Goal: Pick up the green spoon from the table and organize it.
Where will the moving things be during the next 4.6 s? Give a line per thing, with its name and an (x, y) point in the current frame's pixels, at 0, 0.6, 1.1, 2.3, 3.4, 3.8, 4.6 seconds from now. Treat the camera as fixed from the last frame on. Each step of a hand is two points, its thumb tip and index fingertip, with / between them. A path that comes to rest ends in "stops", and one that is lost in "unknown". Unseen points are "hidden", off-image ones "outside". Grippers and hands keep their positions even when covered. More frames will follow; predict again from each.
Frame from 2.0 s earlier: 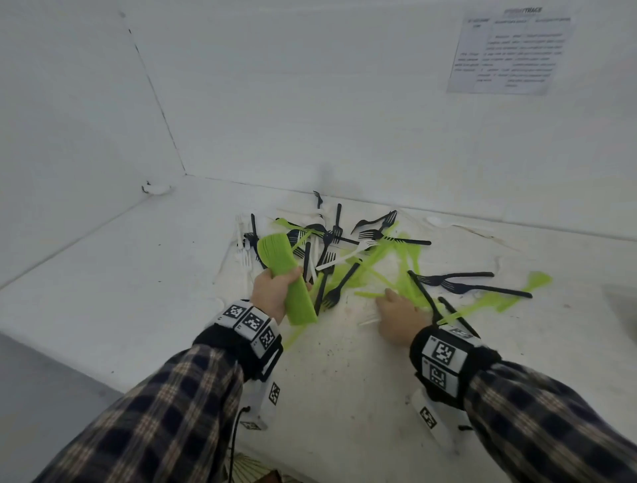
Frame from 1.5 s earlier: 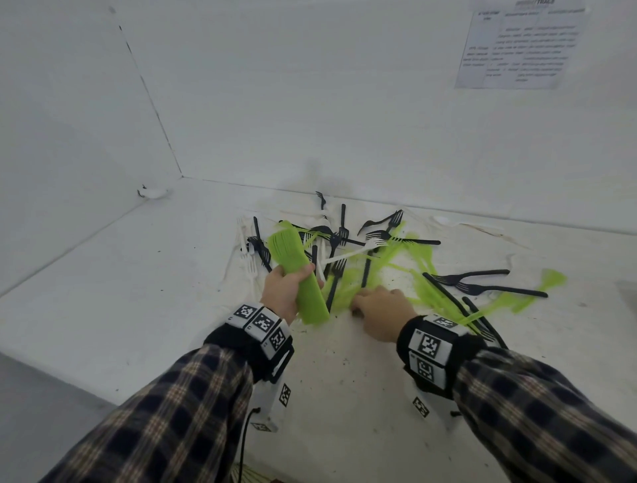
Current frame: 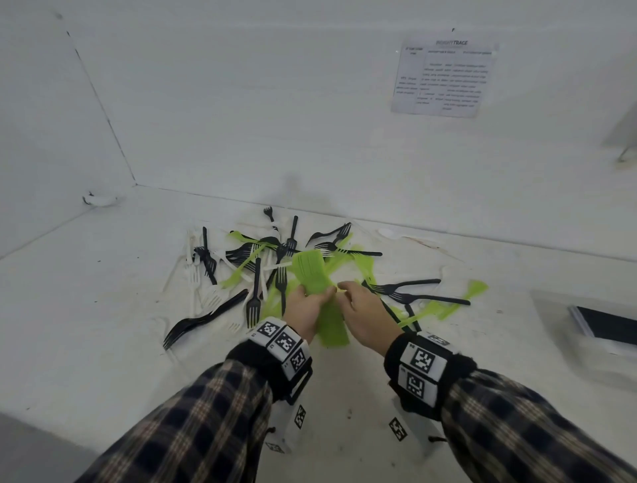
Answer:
stack of green plastic spoons: (320, 292) (368, 290) (353, 282) (230, 266) (224, 263) stops
left hand: (332, 291)/(328, 287) (372, 305)/(383, 295) (352, 290)/(361, 288) (245, 261)/(247, 266) (240, 258)/(240, 262) (241, 255)/(240, 259) (239, 253)/(240, 258)
right hand: (338, 291)/(335, 283) (367, 311)/(374, 298) (352, 305)/(360, 299) (270, 270)/(267, 266) (298, 249)/(307, 248) (275, 257)/(267, 252) (267, 256)/(276, 255)

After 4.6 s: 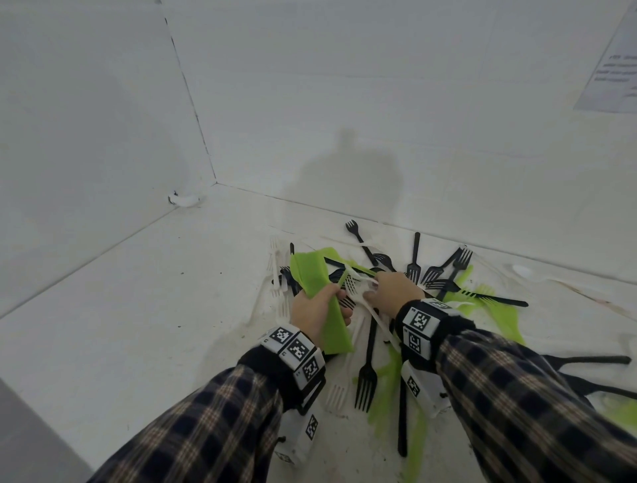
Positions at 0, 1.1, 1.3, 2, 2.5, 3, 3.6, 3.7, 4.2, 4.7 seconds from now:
stack of green plastic spoons: (321, 299) (340, 306) (349, 314) (376, 342) (399, 362) (414, 374) (429, 357) (428, 358) (431, 350) (410, 339)
green plastic spoon: (348, 264) (377, 291) (380, 295) (395, 313) hidden hidden hidden hidden hidden hidden
pair of white plastic spoons: hidden (402, 276) (402, 283) (415, 305) (427, 299) (449, 309) (469, 304) (468, 305) (488, 309) (427, 314)
left hand: (340, 289)/(342, 296) (363, 297)/(356, 303) (376, 305)/(368, 314) (362, 300)/(393, 338) (408, 318)/(427, 343) (436, 350)/(441, 386) (444, 370)/(449, 370) (440, 366)/(446, 364) (442, 353)/(448, 362) (405, 306)/(433, 334)
right hand: (367, 290)/(377, 289) (410, 285)/(419, 300) (406, 290)/(406, 300) (388, 305)/(399, 319) (403, 322)/(395, 322) (424, 325)/(422, 335) (439, 322)/(460, 334) (436, 318)/(459, 335) (475, 321)/(469, 343) (433, 342)/(427, 335)

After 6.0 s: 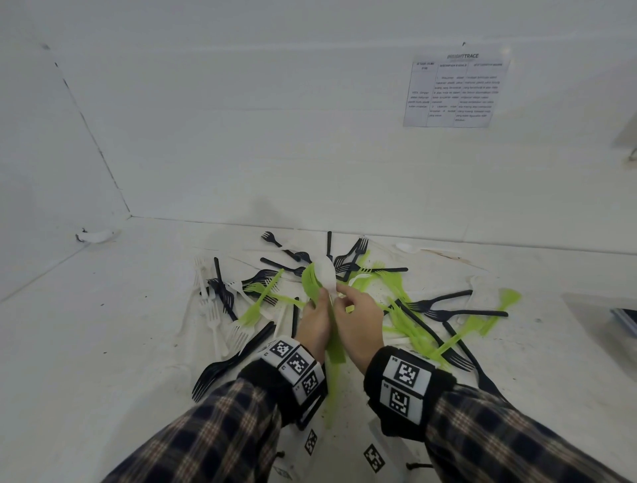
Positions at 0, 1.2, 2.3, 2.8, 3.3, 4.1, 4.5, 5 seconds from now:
stack of green plastic spoons: (320, 307) (346, 308) (347, 313) (343, 314) (347, 308) (401, 284) (390, 275) (389, 275)
pair of white plastic spoons: (325, 276) (349, 275) (350, 280) (343, 280) (348, 281) (406, 270) (389, 248) (387, 244)
white plastic spoon: (406, 247) (406, 247) (406, 247) (406, 247) (406, 247) (406, 247) (406, 247) (423, 246)
left hand: (320, 280)/(326, 296) (341, 281)/(350, 293) (346, 294)/(367, 298) (343, 290)/(358, 298) (355, 291)/(367, 301) (408, 261)/(422, 277) (393, 250)/(402, 276) (391, 249)/(398, 270)
right hand: (338, 296)/(335, 281) (355, 290)/(355, 297) (352, 290)/(353, 298) (364, 294)/(350, 305) (367, 299)/(355, 290) (412, 275)/(406, 275) (426, 259)/(415, 257) (438, 260)/(431, 250)

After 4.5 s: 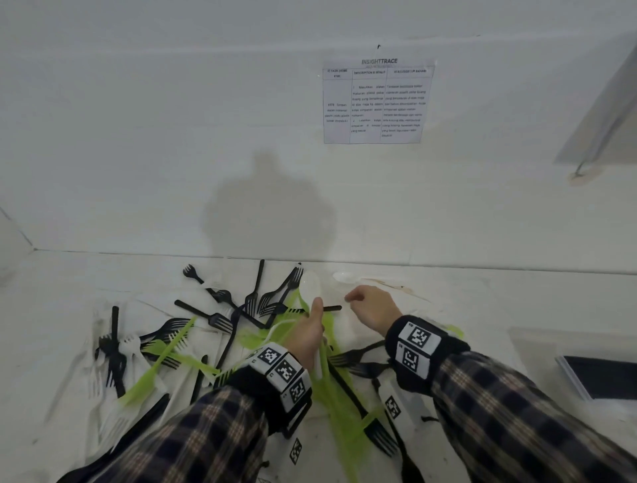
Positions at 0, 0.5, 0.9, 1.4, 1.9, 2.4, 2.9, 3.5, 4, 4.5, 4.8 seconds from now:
stack of green plastic spoons: (312, 324) (315, 319) (313, 316) (306, 329) (292, 350) (273, 355) (261, 357) (258, 380) (270, 387) (304, 386) (341, 381)
pair of white plastic spoons: (311, 290) (314, 282) (311, 282) (304, 293) (289, 316) (276, 323) (267, 327) (268, 343) hidden hidden hidden
white plastic spoon: (345, 278) (362, 275) (343, 284) (322, 292) hidden hidden hidden hidden hidden hidden hidden
left hand: (314, 293)/(326, 322) (318, 287)/(326, 311) (317, 286)/(318, 308) (306, 293)/(314, 320) (286, 318)/(310, 341) (278, 335)/(305, 355) (269, 357)/(284, 351) (259, 384)/(274, 373) (289, 395)/(285, 379) (344, 424)/(309, 373) (364, 424)/(337, 381)
right hand: (354, 300)/(345, 296) (377, 292)/(371, 278) (356, 292)/(356, 292) (331, 317)/(328, 303) (308, 351)/(301, 331) (280, 361)/(275, 341) (271, 356)/(273, 347) (279, 372)/(276, 354) (293, 374)/(292, 362) (324, 387)/(320, 376) (351, 380)/(352, 391)

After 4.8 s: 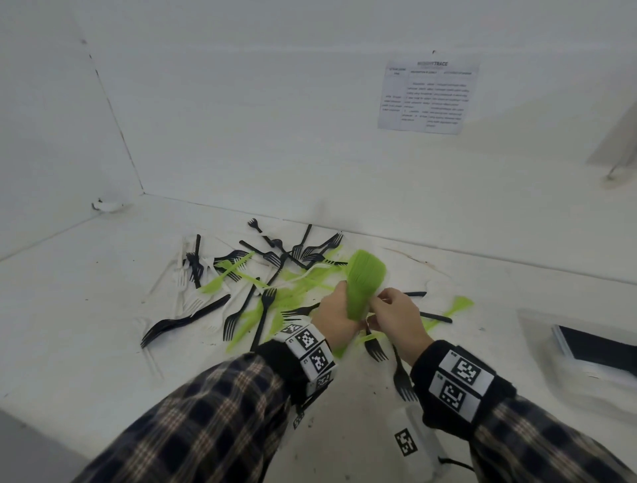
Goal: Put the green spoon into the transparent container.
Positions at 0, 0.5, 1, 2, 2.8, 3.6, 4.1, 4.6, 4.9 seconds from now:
stack of green plastic spoons: (360, 294) (422, 304) (490, 316) (634, 352) outside outside outside (635, 377) (636, 378)
left hand: (372, 321)/(357, 297) (396, 312)/(423, 288) (437, 326)/(455, 322) (589, 372)/(592, 339) (632, 407)/(545, 316) (629, 398)/(570, 333) outside/(555, 329) (611, 376)/(548, 320) (608, 375)/(547, 318)
right hand: (368, 296)/(368, 303) (411, 292)/(411, 284) (487, 337)/(486, 322) (634, 371)/(616, 349) outside outside outside outside/(636, 373) outside/(624, 358)

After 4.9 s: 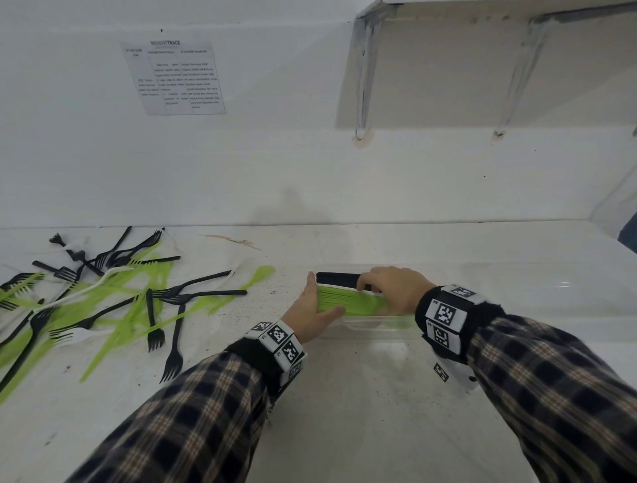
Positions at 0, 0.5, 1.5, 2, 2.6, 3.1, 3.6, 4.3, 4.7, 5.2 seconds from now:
stack of green plastic spoons: (356, 302) (356, 303) (358, 303) (358, 304) (359, 304) (362, 305) (364, 307) (349, 301) (335, 289) (331, 285)
transparent plastic container: (388, 307) (388, 307) (388, 307) (388, 307) (388, 307) (388, 307) (391, 304) (377, 294) (363, 285) (359, 281)
stack of black plastic spoons: (345, 280) (345, 280) (345, 280) (345, 280) (345, 280) (345, 280) (366, 283) (349, 272) (336, 260) (335, 258)
left hand: (341, 305)/(308, 270) (354, 314)/(307, 270) (352, 319)/(307, 269) (350, 319)/(312, 272) (350, 322)/(323, 281) (352, 320)/(308, 272) (348, 334)/(309, 273) (325, 327)/(294, 265) (312, 316)/(284, 257) (306, 313)/(280, 257)
right hand: (368, 313)/(357, 287) (364, 308)/(354, 285) (367, 310)/(353, 280) (372, 306)/(364, 280) (375, 311)/(363, 284) (450, 278)/(450, 255) (465, 291)/(471, 283) (427, 292)/(450, 264) (406, 303)/(432, 258) (397, 295)/(428, 252)

